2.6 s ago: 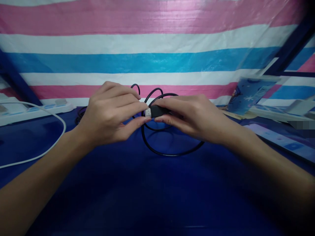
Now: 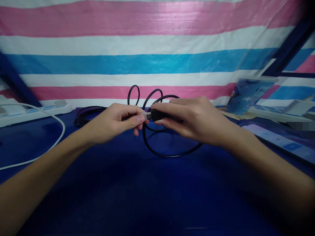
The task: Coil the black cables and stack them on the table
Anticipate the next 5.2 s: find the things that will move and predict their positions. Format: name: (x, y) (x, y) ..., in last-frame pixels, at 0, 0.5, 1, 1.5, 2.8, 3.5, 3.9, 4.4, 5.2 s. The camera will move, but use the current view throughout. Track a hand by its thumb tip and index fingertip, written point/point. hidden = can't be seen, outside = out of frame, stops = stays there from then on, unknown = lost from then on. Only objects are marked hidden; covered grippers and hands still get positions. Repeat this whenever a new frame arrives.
black HDMI cable: (165, 125) (167, 125) (167, 129) (172, 131) (166, 129) (165, 129) (163, 124) (148, 106) (157, 118)
translucent connector cap: (144, 117) (148, 117) (148, 123) (151, 125) hidden (142, 114) (135, 116) (127, 118) (168, 104)
left hand: (147, 118)/(143, 129) (152, 118)/(145, 130) (149, 125)/(142, 131) (150, 129)/(143, 132) (152, 130)/(146, 138) (156, 119)/(146, 126) (139, 107)/(141, 82) (133, 99)/(128, 94) (142, 112)/(147, 108)
right hand: (160, 121)/(154, 115) (160, 122)/(157, 114) (157, 128)/(162, 126) (158, 132)/(160, 131) (159, 129)/(159, 126) (165, 117)/(157, 112) (163, 104)/(161, 112) (136, 159)/(129, 150) (157, 104)/(151, 112)

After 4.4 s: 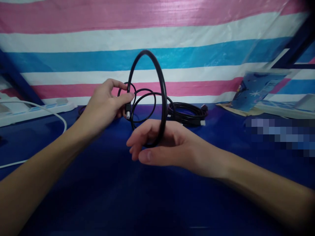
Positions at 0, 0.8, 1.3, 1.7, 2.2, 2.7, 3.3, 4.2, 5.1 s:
black HDMI cable: (150, 102) (159, 114) (150, 127) (155, 120) (158, 127) (158, 123) (169, 116) (168, 114) (163, 124)
translucent connector cap: (128, 115) (171, 98) (155, 110) (181, 94) (171, 111) (185, 104) (195, 90) hidden hidden
left hand: (134, 95)/(129, 90) (143, 108)/(148, 104) (149, 113)/(153, 101) (156, 126)/(156, 121) (167, 152)/(164, 171) (181, 156)/(174, 168) (167, 100)/(179, 113) (161, 113)/(158, 142) (186, 154)/(147, 162)
right hand: (138, 157)/(130, 148) (159, 99)/(153, 108) (158, 94)/(157, 125) (156, 105)/(171, 112) (164, 119)/(157, 112) (156, 117)/(152, 116) (173, 99)/(178, 105) (170, 103)/(164, 103) (171, 104)/(157, 99)

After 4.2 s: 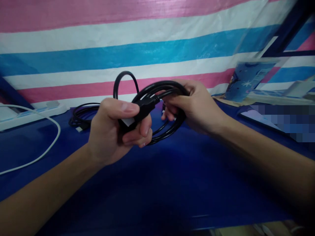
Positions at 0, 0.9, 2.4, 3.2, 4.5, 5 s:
black HDMI cable: (157, 108) (150, 120) (156, 130) (149, 116) (153, 126) (160, 96)
left hand: (148, 107)/(147, 137) (175, 146)/(136, 158) (163, 117)/(144, 129) (145, 93)/(128, 116) (157, 120)/(146, 128) (155, 93)/(151, 94)
right hand: (160, 97)/(154, 97) (160, 98)/(146, 94) (170, 150)/(178, 158) (150, 105)/(149, 102) (159, 109)/(155, 112) (169, 78)/(176, 82)

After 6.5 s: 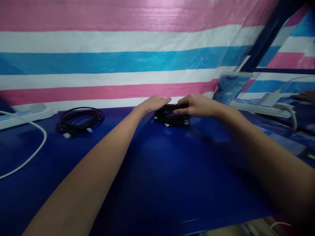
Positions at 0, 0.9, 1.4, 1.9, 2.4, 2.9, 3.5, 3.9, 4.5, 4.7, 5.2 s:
black HDMI cable: (80, 121) (80, 121) (77, 122) (58, 104) (129, 116) (141, 125) (147, 115) (148, 116) (149, 117) (147, 127) (150, 126)
left hand: (172, 100)/(167, 108) (150, 84)/(156, 82) (96, 125)/(91, 127) (84, 94)/(82, 99) (102, 89)/(105, 94) (121, 101)/(119, 82) (123, 106)/(118, 107) (121, 107)/(117, 112) (120, 112)/(115, 118) (133, 120)/(129, 124) (140, 124)/(140, 123)
right hand: (174, 113)/(179, 114) (170, 94)/(171, 102) (134, 137)/(137, 133) (137, 134)/(140, 133) (138, 105)/(140, 116) (151, 102)/(156, 111) (165, 85)/(164, 91) (167, 86)/(166, 91) (170, 89)/(169, 94) (147, 121)/(143, 110) (148, 123)/(145, 121)

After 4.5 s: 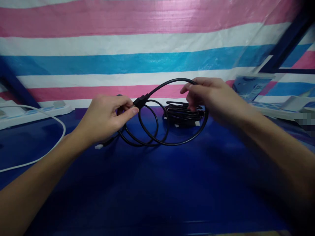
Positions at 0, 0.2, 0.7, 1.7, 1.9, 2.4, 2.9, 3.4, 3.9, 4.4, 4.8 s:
black HDMI cable: (160, 117) (157, 126) (162, 126) (160, 126) (160, 126) (161, 126) (156, 128) (158, 126) (153, 123) (143, 110) (155, 110)
left hand: (136, 110)/(131, 115) (148, 118)/(143, 122) (155, 122)/(154, 122) (155, 122)/(152, 121) (154, 122)/(152, 120) (155, 124)/(154, 121) (153, 130)/(148, 128) (148, 116)/(142, 115) (140, 104)/(137, 99) (135, 94)/(132, 113) (146, 115)/(141, 132)
right hand: (185, 89)/(183, 95) (161, 120)/(157, 109) (162, 121)/(159, 120) (163, 120)/(157, 117) (163, 120)/(157, 117) (162, 122)/(159, 120) (159, 129)/(156, 128) (163, 115)/(159, 107) (162, 99)/(146, 113) (141, 145)/(128, 152) (147, 135)/(140, 117)

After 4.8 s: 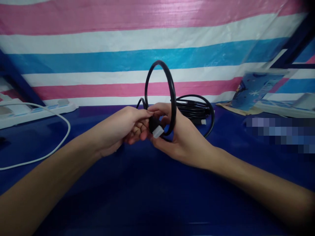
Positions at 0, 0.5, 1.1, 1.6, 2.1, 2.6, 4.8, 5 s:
black HDMI cable: (165, 106) (165, 122) (178, 111) (167, 120) (185, 94) (164, 124) (149, 113) (145, 114)
left hand: (153, 112)/(148, 130) (157, 100)/(148, 123) (151, 132)/(149, 124) (153, 144)/(164, 119) (165, 126)/(155, 110) (176, 125)/(172, 125) (148, 104)/(151, 101) (151, 103)/(151, 108)
right hand: (155, 134)/(147, 114) (155, 116)/(152, 122) (193, 67)/(187, 81) (169, 109)/(175, 116) (219, 45)/(221, 75) (166, 119)/(172, 122) (135, 155)/(119, 139) (136, 149)/(131, 141)

